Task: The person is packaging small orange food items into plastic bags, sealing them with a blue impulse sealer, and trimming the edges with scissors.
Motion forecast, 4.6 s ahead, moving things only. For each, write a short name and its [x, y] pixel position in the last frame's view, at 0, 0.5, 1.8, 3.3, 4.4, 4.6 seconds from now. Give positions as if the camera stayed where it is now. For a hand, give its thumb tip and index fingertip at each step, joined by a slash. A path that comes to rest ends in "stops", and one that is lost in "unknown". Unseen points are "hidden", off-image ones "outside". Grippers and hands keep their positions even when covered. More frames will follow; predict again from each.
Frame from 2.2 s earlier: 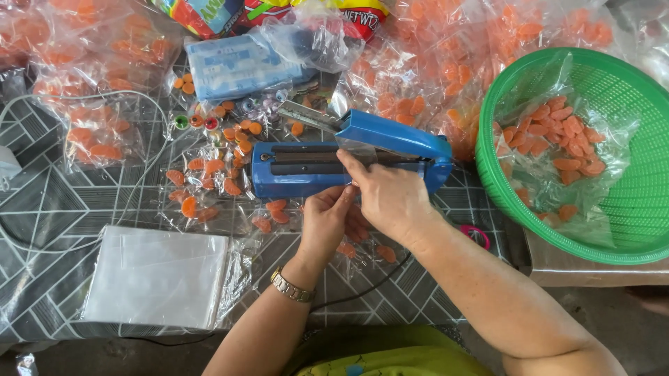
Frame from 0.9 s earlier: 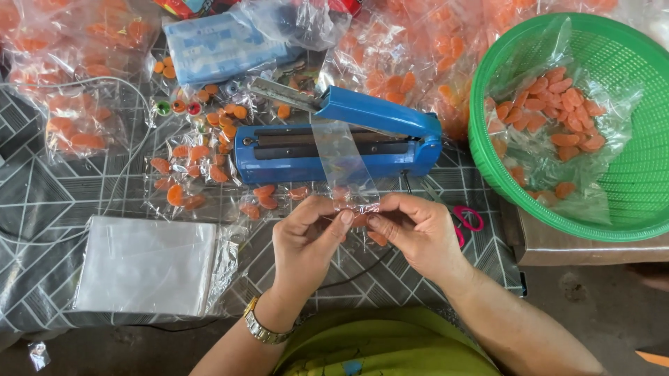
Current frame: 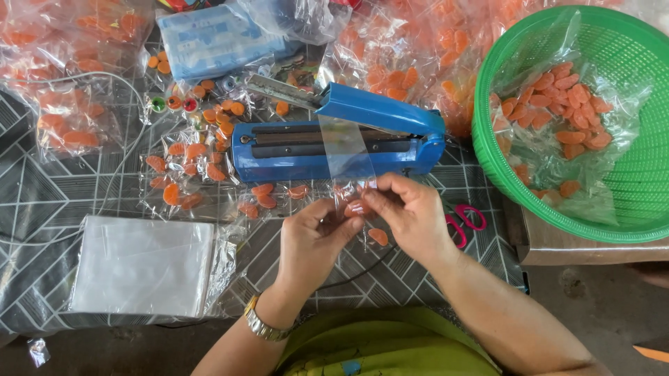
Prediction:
narrow clear plastic bag: [347, 162] [345, 139] [350, 150] [349, 149] [343, 135] [342, 132]
orange candy slice in clear wrapper: [358, 208] [351, 157] [352, 155] [351, 154] hidden hidden
left hand: [356, 224]/[346, 213] [353, 159]/[352, 176] [358, 170]/[357, 176] [338, 163]/[345, 176] [338, 164]/[350, 169] [337, 163]/[349, 169]
right hand: [363, 194]/[360, 197] [334, 47]/[337, 14] [300, 95]/[316, 71] [303, 77]/[317, 73] [358, 166]/[337, 136] [362, 162]/[336, 135]

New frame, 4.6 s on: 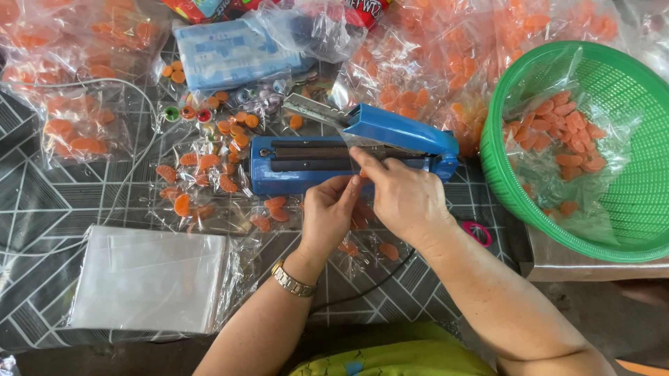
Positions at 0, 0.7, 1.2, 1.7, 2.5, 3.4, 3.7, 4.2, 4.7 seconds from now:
pink-handled scissors: [469, 229] [469, 229] [469, 229] [459, 229] [470, 303] [455, 304] [453, 302] [440, 304] [433, 300]
narrow clear plastic bag: [362, 148] [372, 177] [359, 197] [341, 196] [372, 248] [394, 256] [394, 255] [399, 257] [400, 256]
orange candy slice in clear wrapper: hidden [385, 217] [382, 251] [360, 252] [373, 303] [390, 312] [390, 312] [396, 318] [398, 319]
left hand: [357, 178]/[366, 184] [374, 228]/[373, 237] [374, 236]/[365, 229] [346, 246]/[354, 220] [369, 287]/[381, 244] [386, 293]/[408, 251] [387, 295]/[408, 251] [395, 303]/[414, 261] [396, 299]/[413, 259]
right hand: [380, 177]/[355, 150] [394, 210]/[388, 203] [393, 249]/[391, 240] [456, 247]/[465, 230] [475, 332]/[452, 292] [462, 315]/[437, 296] [456, 318]/[436, 298] [444, 314]/[422, 298] [438, 318]/[413, 298]

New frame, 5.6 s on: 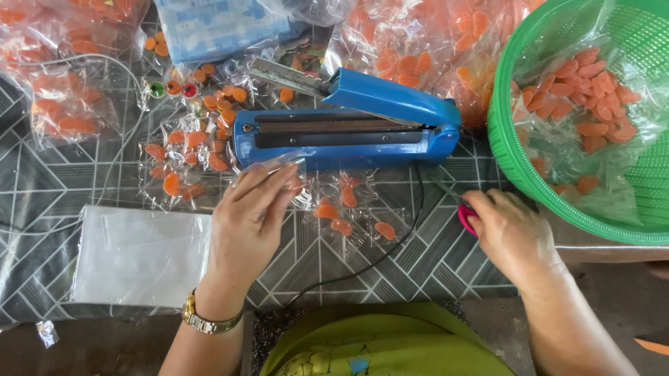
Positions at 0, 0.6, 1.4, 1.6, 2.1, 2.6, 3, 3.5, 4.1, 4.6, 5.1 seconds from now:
narrow clear plastic bag: [284, 167] [362, 179] [361, 209] [368, 208] [380, 207] [389, 219] [384, 225] [380, 232] [366, 191] [349, 144] [351, 146]
orange candy slice: hidden hidden hidden hidden [585, 107] [403, 218] [388, 221] [378, 229] [369, 236] [354, 167] [354, 152]
left hand: [291, 192]/[294, 167] [348, 212]/[346, 174] [363, 208]/[368, 213] [368, 211]/[380, 209] [381, 216]/[393, 208] [385, 219]/[400, 208] [393, 235]/[393, 197] [387, 243]/[391, 222] [366, 243]/[370, 230] [351, 168]/[347, 163] [352, 152]/[357, 164]
right hand: [474, 222]/[470, 202] [378, 245]/[376, 248] [598, 138]/[597, 125] [613, 146]/[607, 120] [583, 115]/[581, 110] [421, 200]/[406, 210] [399, 219]/[404, 214] [394, 232]/[391, 224] [367, 138]/[364, 137] [334, 43]/[341, 2] [309, 79]/[314, 29]

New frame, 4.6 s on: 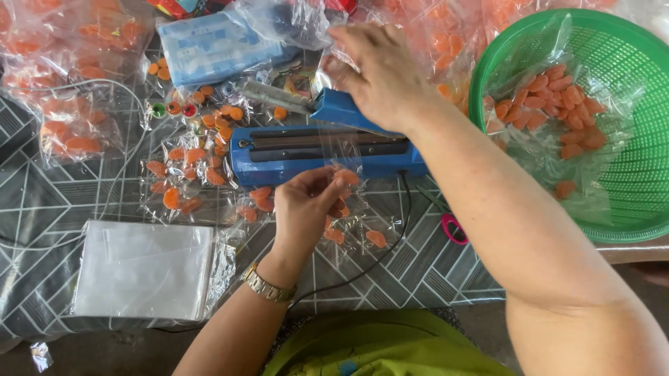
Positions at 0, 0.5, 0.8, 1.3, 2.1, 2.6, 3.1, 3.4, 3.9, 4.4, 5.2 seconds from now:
narrow clear plastic bag: [342, 157] [343, 158] [344, 154] [345, 154] [345, 153] [346, 153] [346, 152] [347, 150] [344, 142] [345, 143] [345, 148]
orange candy slice: [347, 178] [347, 163] [347, 157] [347, 158] [347, 156] [348, 157] [348, 156] [348, 157] [348, 157] [348, 159] [346, 165]
left hand: [344, 178]/[340, 174] [344, 163]/[350, 175] [345, 156]/[347, 174] [344, 164]/[348, 176] [342, 164]/[349, 186] [342, 162]/[349, 186] [341, 161]/[353, 178] [338, 163]/[348, 172] [339, 164]/[350, 172] [337, 163]/[348, 171] [335, 167]/[350, 182]
right hand: [325, 65]/[331, 29] [303, 98]/[307, 53] [301, 98]/[308, 55] [298, 103]/[306, 68] [299, 104]/[309, 73] [299, 104]/[311, 74] [299, 103]/[311, 75] [304, 87]/[318, 66] [376, 118]/[370, 110] [380, 163]/[356, 133] [335, 62]/[334, 29]

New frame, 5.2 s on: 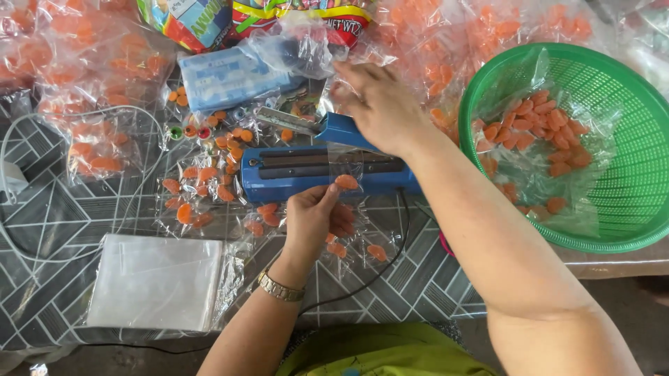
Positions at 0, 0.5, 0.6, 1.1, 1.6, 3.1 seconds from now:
right hand: [336, 90]/[335, 62] [306, 111]/[319, 98] [303, 114]/[318, 101] [308, 119]/[321, 112] [310, 119]/[322, 115] [358, 175]/[335, 151]

